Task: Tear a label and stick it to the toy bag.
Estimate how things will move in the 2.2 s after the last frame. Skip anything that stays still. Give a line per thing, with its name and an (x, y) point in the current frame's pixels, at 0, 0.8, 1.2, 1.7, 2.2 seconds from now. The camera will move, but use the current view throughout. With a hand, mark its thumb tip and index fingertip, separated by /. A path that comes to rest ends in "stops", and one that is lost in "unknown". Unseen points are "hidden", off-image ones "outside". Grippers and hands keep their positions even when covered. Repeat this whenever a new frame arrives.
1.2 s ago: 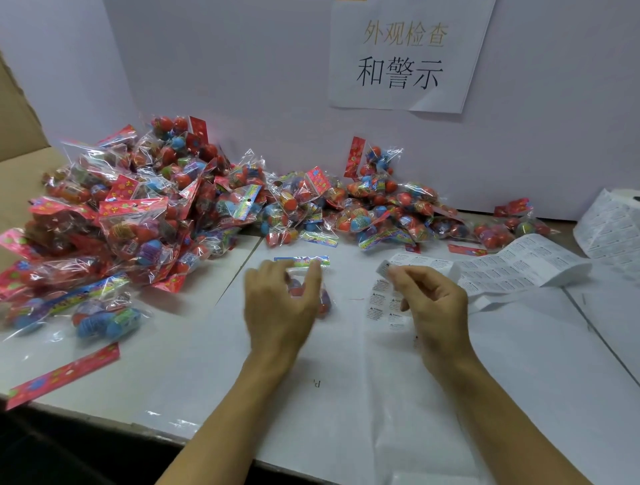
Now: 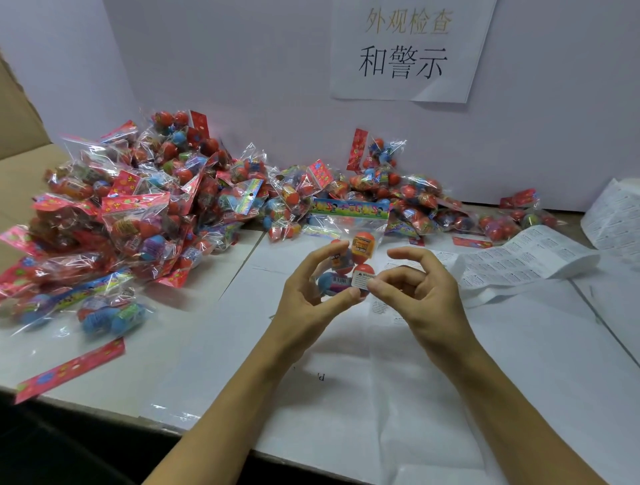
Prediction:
clear bag of colorful toy balls: (345, 250) (343, 250) (343, 249) (345, 250) (385, 289)
small white printed label: (363, 281) (362, 280) (361, 277) (361, 280) (413, 312)
left hand: (363, 288)/(348, 241) (355, 274)/(346, 243) (351, 271)/(344, 239) (358, 286)/(348, 241) (361, 270)/(340, 240)
right hand: (369, 281)/(386, 254) (369, 267)/(373, 277) (373, 270)/(369, 273) (384, 268)/(374, 275) (399, 298)/(404, 287)

